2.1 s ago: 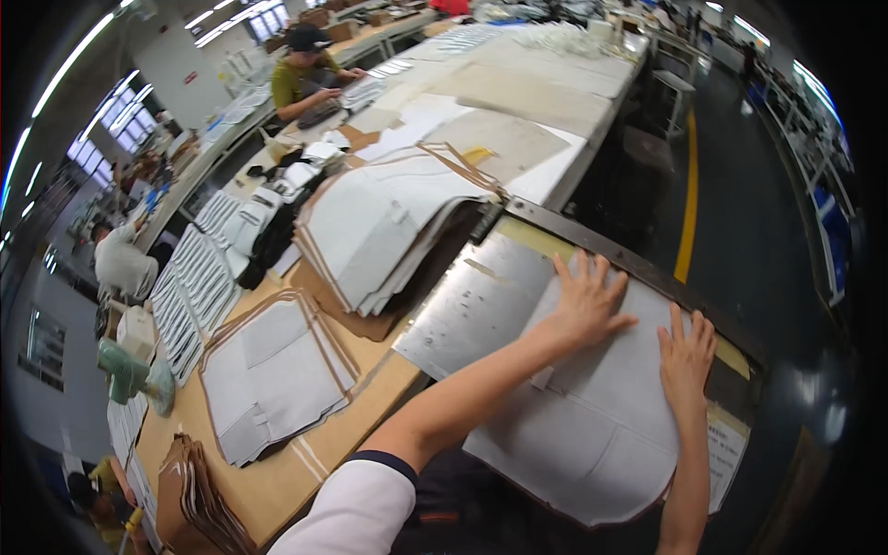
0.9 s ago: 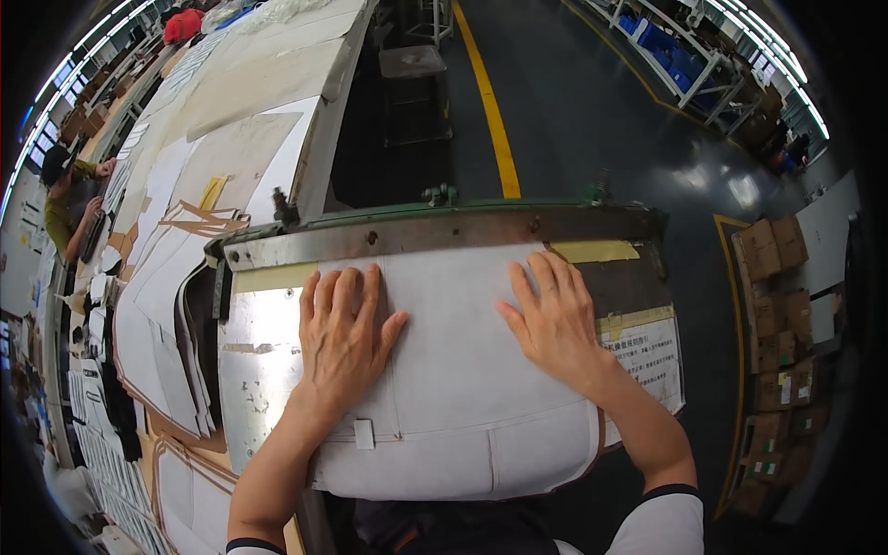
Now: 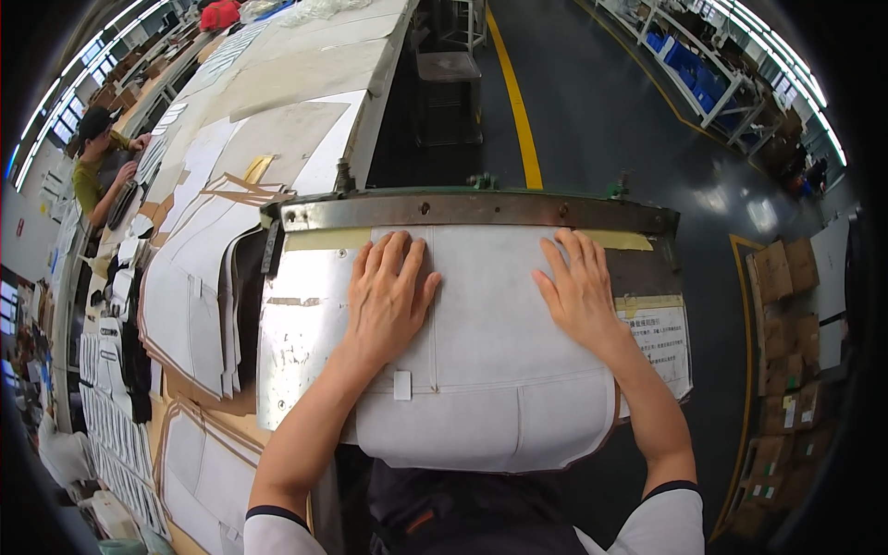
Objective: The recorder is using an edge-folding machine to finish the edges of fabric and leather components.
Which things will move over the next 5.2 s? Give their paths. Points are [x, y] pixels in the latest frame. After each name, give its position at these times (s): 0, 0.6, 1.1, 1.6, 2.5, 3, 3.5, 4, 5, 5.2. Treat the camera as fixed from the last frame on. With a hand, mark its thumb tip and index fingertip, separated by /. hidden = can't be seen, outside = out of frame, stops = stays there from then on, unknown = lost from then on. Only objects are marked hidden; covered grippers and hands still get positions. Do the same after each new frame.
light grey fabric panel with brown edges: [486, 350] [477, 403] [473, 405] [476, 397] [631, 385] [482, 362] [482, 361] [478, 354] [472, 351] [470, 352]
left hand: [431, 276]/[419, 241] [417, 377]/[409, 336] [403, 344]/[412, 304] [363, 332]/[360, 299] [465, 442]/[453, 391] [457, 540]/[465, 519] [442, 291]/[435, 250] [426, 275]/[420, 234] [443, 267]/[440, 224] [441, 266]/[437, 225]
right hand: [536, 277]/[546, 245] [533, 365]/[541, 328] [447, 337]/[436, 306] [665, 380]/[666, 368] [654, 356]/[652, 326] [441, 307]/[444, 263] [492, 333]/[496, 279] [482, 292]/[484, 245] [496, 275]/[499, 235] [515, 277]/[529, 238]

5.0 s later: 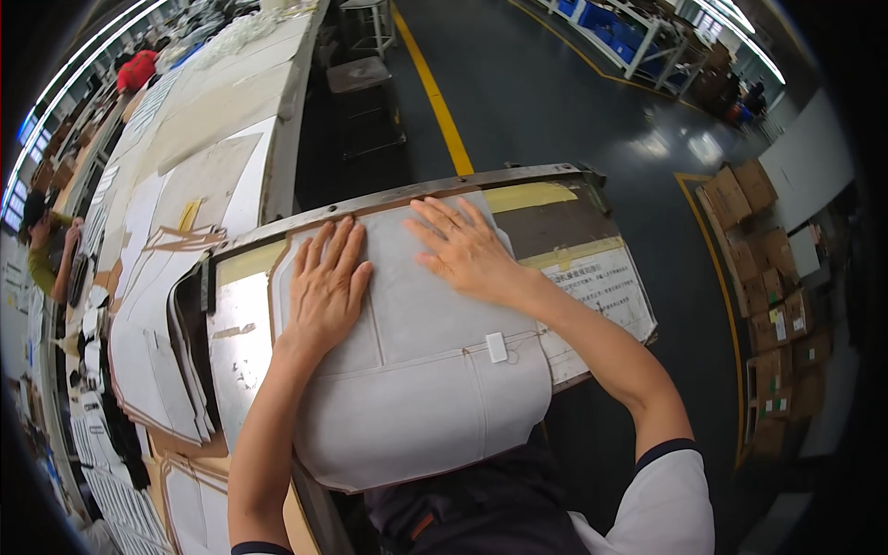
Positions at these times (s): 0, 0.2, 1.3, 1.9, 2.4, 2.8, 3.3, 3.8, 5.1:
left hand: [364, 265]/[354, 225] [362, 265]/[351, 226] [379, 269]/[354, 227] [369, 270]/[339, 236] [366, 272]/[338, 236] [384, 274]/[347, 230] [384, 262]/[347, 224] [394, 267]/[351, 225] [376, 289]/[341, 247]
right hand: [418, 261]/[414, 221] [439, 259]/[444, 217] [430, 242]/[444, 198] [422, 251]/[430, 204] [426, 250]/[430, 207] [422, 265]/[424, 213] [416, 260]/[423, 210] [415, 259]/[422, 207] [451, 265]/[448, 224]

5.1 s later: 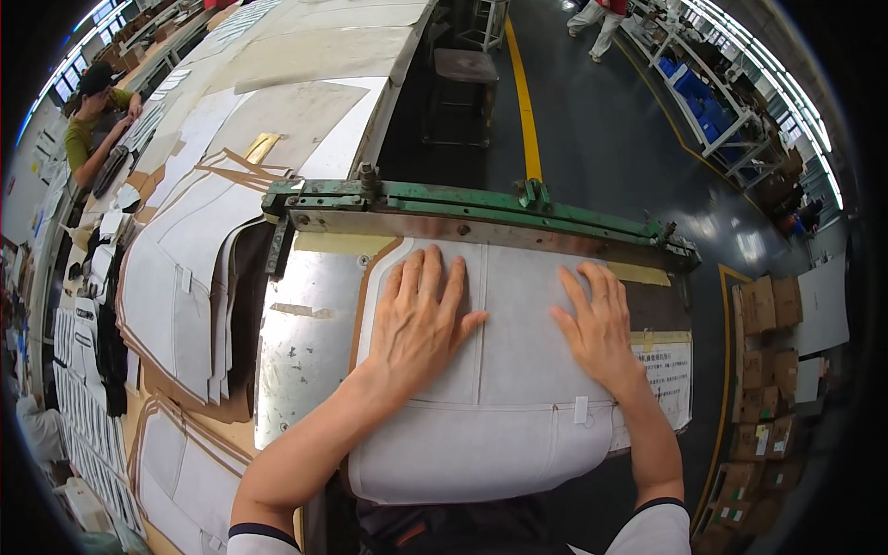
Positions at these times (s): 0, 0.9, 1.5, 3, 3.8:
light grey fabric panel with brown edges: [488, 382] [489, 415] [479, 437] [485, 428] [489, 427]
left hand: [479, 315]/[459, 260] [466, 360]/[464, 315] [444, 388]/[428, 344] [402, 358]/[439, 312] [413, 369]/[451, 322]
right hand: [554, 313]/[566, 273] [562, 368]/[578, 334] [439, 325]/[435, 310] [482, 342]/[472, 326] [493, 357]/[483, 333]

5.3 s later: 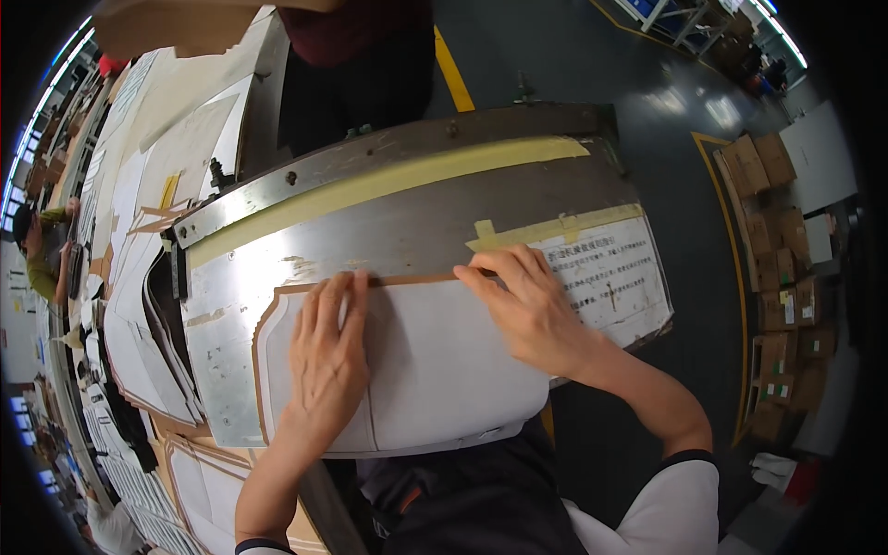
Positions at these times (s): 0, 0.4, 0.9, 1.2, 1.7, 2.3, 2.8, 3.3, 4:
light grey fabric panel with brown edges: [413, 377] [419, 379] [412, 374] [400, 368] [418, 325] [280, 449] [143, 351] [147, 337] [147, 337]
left hand: [345, 325]/[358, 276] [357, 326]/[371, 275] [352, 343]/[369, 298] [284, 492]/[253, 483] [401, 407]/[405, 384] [296, 531]/[303, 526] [137, 447]/[137, 435] [183, 415]/[168, 402] [337, 376]/[307, 326]
right hand: [505, 301]/[472, 271] [419, 315]/[410, 283] [549, 308]/[542, 281] [523, 329]/[529, 286] [484, 278]/[502, 244] [325, 410]/[319, 382] [98, 241]/[103, 208] [647, 262]/[648, 232] [627, 296]/[623, 249]

